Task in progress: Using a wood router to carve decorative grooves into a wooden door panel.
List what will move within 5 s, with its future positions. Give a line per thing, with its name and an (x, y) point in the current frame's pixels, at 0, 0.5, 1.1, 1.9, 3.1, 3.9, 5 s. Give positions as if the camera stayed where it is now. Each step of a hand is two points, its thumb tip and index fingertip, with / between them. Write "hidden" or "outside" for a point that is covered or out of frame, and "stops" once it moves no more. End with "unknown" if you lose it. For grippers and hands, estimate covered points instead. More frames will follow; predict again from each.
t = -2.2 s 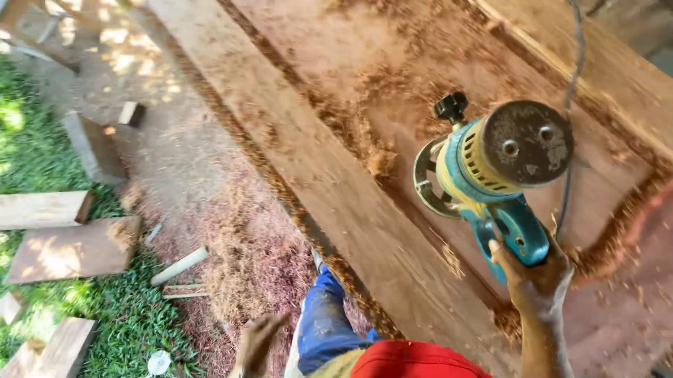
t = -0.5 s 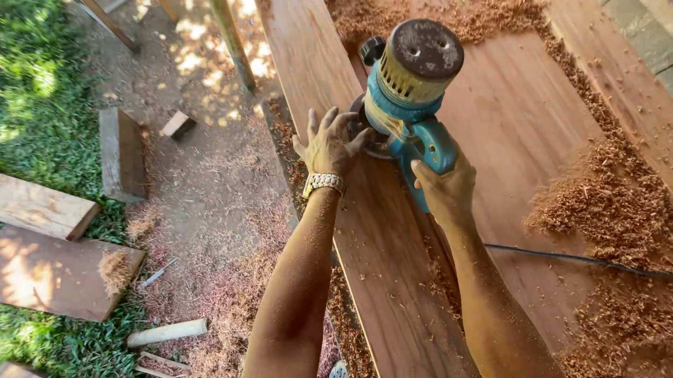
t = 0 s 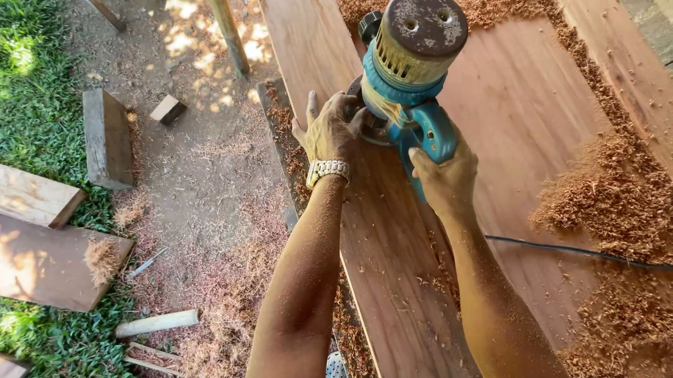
teal wood router: (407, 82) (402, 86) (413, 102) (423, 141) (429, 198) (427, 215) (430, 267)
left hand: (364, 113)/(353, 103) (361, 106)/(355, 99) (367, 127)/(362, 121) (375, 163)/(369, 156) (382, 217)/(376, 209) (384, 233)/(379, 227) (384, 276)/(379, 268)
right hand: (414, 150)/(428, 119) (406, 151)/(423, 111) (414, 176)/(427, 145) (428, 220)/(445, 184) (436, 282)/(458, 236) (437, 299)/(453, 256) (430, 343)/(446, 310)

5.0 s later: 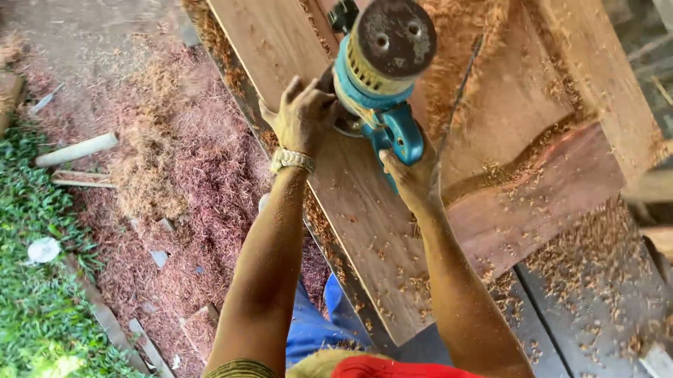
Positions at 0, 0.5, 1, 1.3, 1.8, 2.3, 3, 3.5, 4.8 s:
teal wood router: (379, 84) (372, 94) (383, 117) (390, 120) (391, 125) (396, 131) (395, 132) (397, 134) (401, 145)
left hand: (336, 105)/(330, 98) (334, 117)/(327, 111) (341, 141)/(337, 136) (347, 141)/(341, 138) (348, 147)/(343, 145) (348, 153)/(345, 148) (350, 158)/(346, 153) (350, 161)/(347, 155) (352, 168)/(350, 159)
right hand: (382, 149)/(395, 121) (380, 162)/(398, 130) (392, 186)/(409, 156) (397, 188)/(407, 163) (397, 194)/(410, 168) (399, 197)/(413, 169) (403, 200)/(410, 181) (403, 204)/(413, 185) (409, 211)/(422, 188)

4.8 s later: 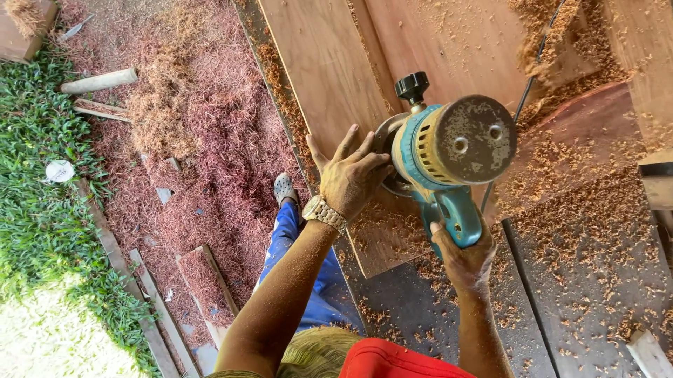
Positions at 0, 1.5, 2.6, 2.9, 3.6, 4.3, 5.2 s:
teal wood router: (444, 158) (444, 152) (444, 157) (446, 159) (444, 153) (443, 151) (438, 141)
left hand: (389, 170)/(387, 160) (388, 165)/(389, 156) (391, 169)/(385, 160) (393, 168)/(387, 161) (393, 167)/(388, 159) (391, 165)/(388, 156) (389, 156)/(385, 148)
right hand: (435, 224)/(453, 204) (437, 217)/(444, 207) (437, 223)/(444, 214) (440, 225)/(450, 212) (440, 218)/(456, 195) (438, 215)/(458, 189) (439, 204)/(454, 179)

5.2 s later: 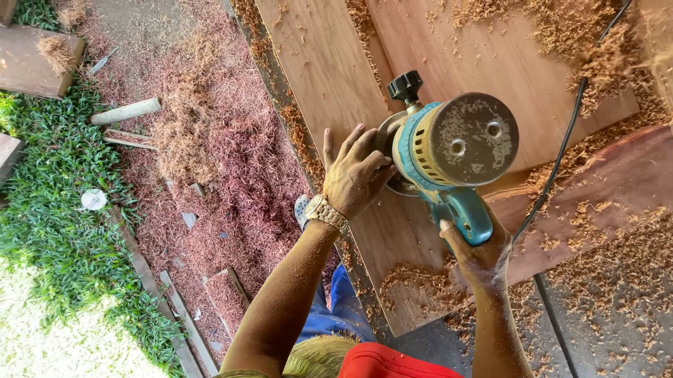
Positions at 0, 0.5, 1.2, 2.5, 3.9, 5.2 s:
teal wood router: (442, 155) (441, 138) (437, 116) (442, 97) (433, 75) (431, 80)
left hand: (392, 171)/(388, 164) (391, 157)/(385, 150) (388, 140)/(381, 133) (389, 122)/(383, 112) (380, 103)/(374, 94) (376, 103)/(371, 95)
right hand: (445, 219)/(461, 194) (445, 205)/(461, 178) (442, 186)/(456, 158) (443, 170)/(458, 145) (432, 149)/(443, 127) (427, 152)/(443, 129)

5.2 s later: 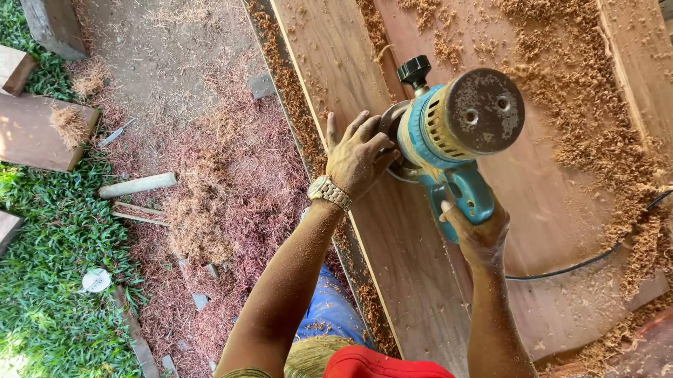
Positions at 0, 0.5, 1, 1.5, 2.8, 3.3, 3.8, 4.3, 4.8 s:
teal wood router: (447, 136) (441, 127) (438, 125) (441, 121) (444, 114) (448, 111) (445, 104) (447, 103) (449, 101)
left hand: (396, 156)/(390, 148) (392, 151)/(385, 142) (389, 148)/(382, 141) (390, 144)/(384, 137) (392, 139)/(386, 131) (394, 137)/(387, 129) (392, 132)/(385, 124) (393, 129)/(386, 119) (394, 127)/(387, 116)
right hand: (446, 202)/(459, 181) (443, 196)/(454, 176) (440, 195)/(453, 175) (442, 189)/(453, 170) (444, 183)/(455, 165) (445, 182)/(457, 164) (444, 177)/(454, 158) stops

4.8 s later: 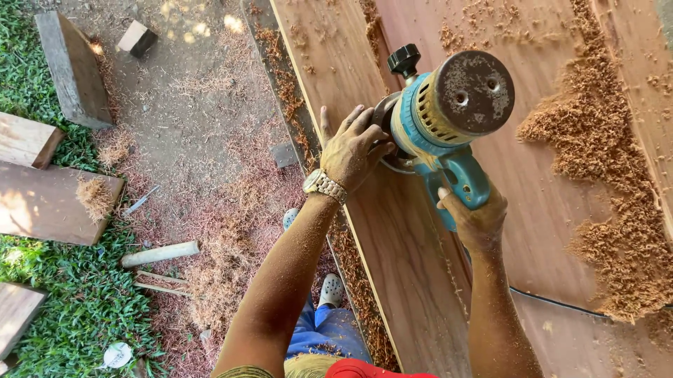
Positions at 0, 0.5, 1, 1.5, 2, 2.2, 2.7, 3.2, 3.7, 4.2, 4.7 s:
teal wood router: (440, 122) (443, 117) (442, 113) (444, 111) (448, 110) (448, 110) (461, 119) (469, 63) outside outside outside
left hand: (390, 149)/(383, 139) (390, 144)/(383, 135) (388, 141)/(382, 133) (390, 139)/(383, 130) (393, 136)/(386, 128) (394, 136)/(387, 126) (386, 130)/(385, 101) (388, 178)/(390, 162) (388, 250)/(397, 225) (243, 251)/(240, 251) (196, 25)/(187, 18)
right hand: (443, 189)/(453, 171) (443, 185)/(452, 168) (443, 183)/(452, 164) (444, 181)/(455, 163) (446, 178)/(457, 158) (447, 177)/(458, 157) (458, 188)/(467, 174) (459, 136)/(468, 123) (392, 54)/(401, 31) outside outside

